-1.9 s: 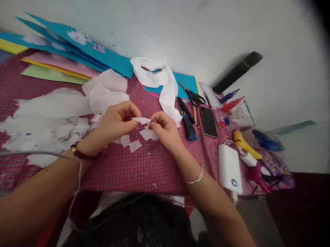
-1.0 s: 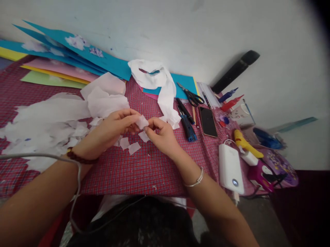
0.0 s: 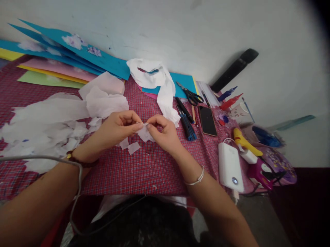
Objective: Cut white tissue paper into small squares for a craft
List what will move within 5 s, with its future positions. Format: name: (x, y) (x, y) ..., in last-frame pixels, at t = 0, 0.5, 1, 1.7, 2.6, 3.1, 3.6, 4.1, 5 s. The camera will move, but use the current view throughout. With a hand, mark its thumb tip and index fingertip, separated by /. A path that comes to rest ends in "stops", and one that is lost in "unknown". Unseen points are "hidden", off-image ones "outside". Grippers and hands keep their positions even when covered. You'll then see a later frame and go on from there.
small white tissue square: (143, 128) (139, 124) (127, 125) hidden hidden hidden hidden hidden hidden
small white tissue square: hidden hidden (150, 130) (146, 125) (143, 136) hidden hidden hidden hidden
small white tissue square: hidden hidden hidden hidden (149, 126) (144, 125) (144, 126) (129, 120) hidden
left hand: (145, 125)/(141, 129) (140, 121)/(136, 122) (131, 122)/(131, 123) (147, 130)/(144, 132) (140, 123)/(137, 127) (141, 125)/(141, 133) (143, 132)/(137, 137) (125, 122)/(122, 128) (141, 125)/(142, 126)
right hand: (148, 126)/(148, 128) (155, 125)/(152, 126) (158, 137)/(156, 136) (149, 127)/(153, 126) (156, 129)/(155, 131) (151, 127)/(149, 130) (144, 128)/(148, 132) (149, 136)/(139, 132) (152, 125)/(150, 126)

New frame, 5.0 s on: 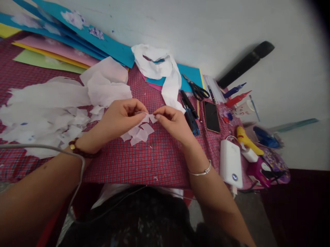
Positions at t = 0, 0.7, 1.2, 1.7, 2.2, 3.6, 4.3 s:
small white tissue square: hidden hidden hidden (174, 121) (158, 118) (158, 112) (150, 118)
left hand: (146, 116)/(146, 117) (145, 114)/(141, 118) (140, 108)/(129, 118) (141, 114)/(131, 119) (151, 121)/(152, 119) (147, 119)/(150, 118) (147, 121)/(146, 127)
right hand: (156, 117)/(154, 118) (156, 113)/(159, 119) (173, 104)/(174, 109) (174, 125)/(169, 122) (159, 117)/(163, 117) (160, 112)/(164, 116) (151, 119)/(150, 120)

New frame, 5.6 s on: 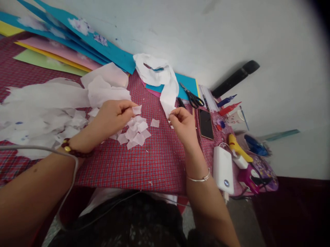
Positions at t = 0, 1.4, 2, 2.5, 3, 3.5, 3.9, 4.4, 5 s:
small white tissue square: (155, 123) (155, 123) (155, 123) (155, 123) (139, 112) hidden hidden hidden hidden
left hand: (130, 111)/(136, 112) outside/(8, 20) (127, 157)/(128, 163) (124, 154)/(125, 161) (124, 153)/(125, 162) (126, 154)/(128, 161) (122, 156)/(122, 164) (75, 170)/(82, 168) (64, 170)/(74, 161)
right hand: (171, 116)/(170, 118) (168, 117)/(164, 116) (165, 130)/(160, 130) (159, 124)/(152, 118) (144, 112)/(138, 111) (139, 122)/(131, 118) (131, 142)/(119, 131) (123, 116)/(115, 118) (60, 111)/(59, 107)

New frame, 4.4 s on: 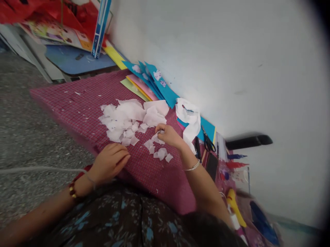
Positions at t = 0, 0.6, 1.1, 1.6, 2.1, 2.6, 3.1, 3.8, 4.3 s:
white tissue paper sheet: (131, 108) (131, 108) (131, 108) (150, 110) (134, 109) (166, 106) (184, 124) (178, 127) (178, 127)
left hand: (128, 156)/(129, 157) (117, 152)/(123, 149) (116, 152)/(122, 149) (115, 152)/(122, 149) (116, 153)/(123, 150) (116, 153)/(122, 150) (117, 151)/(121, 149) (130, 112)/(131, 111) (123, 111)/(121, 103)
right hand: (160, 136)/(156, 135) (139, 123)/(138, 120) (140, 122)/(135, 106) (150, 101)/(147, 97) (148, 105)/(143, 103) (183, 104)/(181, 100) (188, 138)/(185, 133) (173, 152)/(169, 149) (170, 153)/(168, 148)

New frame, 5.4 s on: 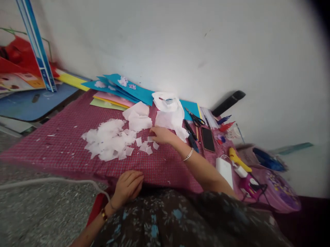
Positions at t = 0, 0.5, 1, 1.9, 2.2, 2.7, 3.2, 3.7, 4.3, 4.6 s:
white tissue paper sheet: (164, 119) (164, 119) (164, 119) (164, 119) (164, 119) (164, 120) (165, 153) (164, 156) (172, 151) (177, 155)
left hand: (140, 179)/(145, 178) (141, 180)/(146, 178) (141, 180)/(146, 178) (140, 180)/(146, 178) (140, 179)/(145, 178) (141, 175)/(145, 175) (159, 158)/(162, 158) (166, 153)/(163, 152) (167, 149)/(163, 148) (166, 153)/(158, 131)
right hand: (152, 138)/(150, 136) (140, 138)/(137, 134) (146, 150)/(144, 152) (130, 137)/(125, 136) (154, 131)/(147, 126) (172, 126)/(169, 125) (172, 166)/(170, 153) (174, 163)/(171, 151) (194, 153)/(184, 149) (184, 159)/(181, 153)

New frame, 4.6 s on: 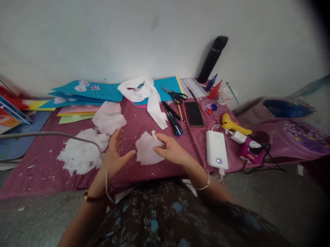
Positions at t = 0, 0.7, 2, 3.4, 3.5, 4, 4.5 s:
left hand: (135, 150)/(122, 130) (135, 162)/(139, 162) (136, 161)/(134, 168) (127, 166)/(133, 155) (126, 166)/(131, 156) (154, 184)/(158, 168) (123, 167)/(128, 165)
right hand: (154, 150)/(150, 144) (161, 158)/(156, 160) (162, 156)/(166, 161) (165, 154)/(161, 150) (164, 156)/(160, 152) (159, 163)/(157, 163) (156, 165)/(154, 161)

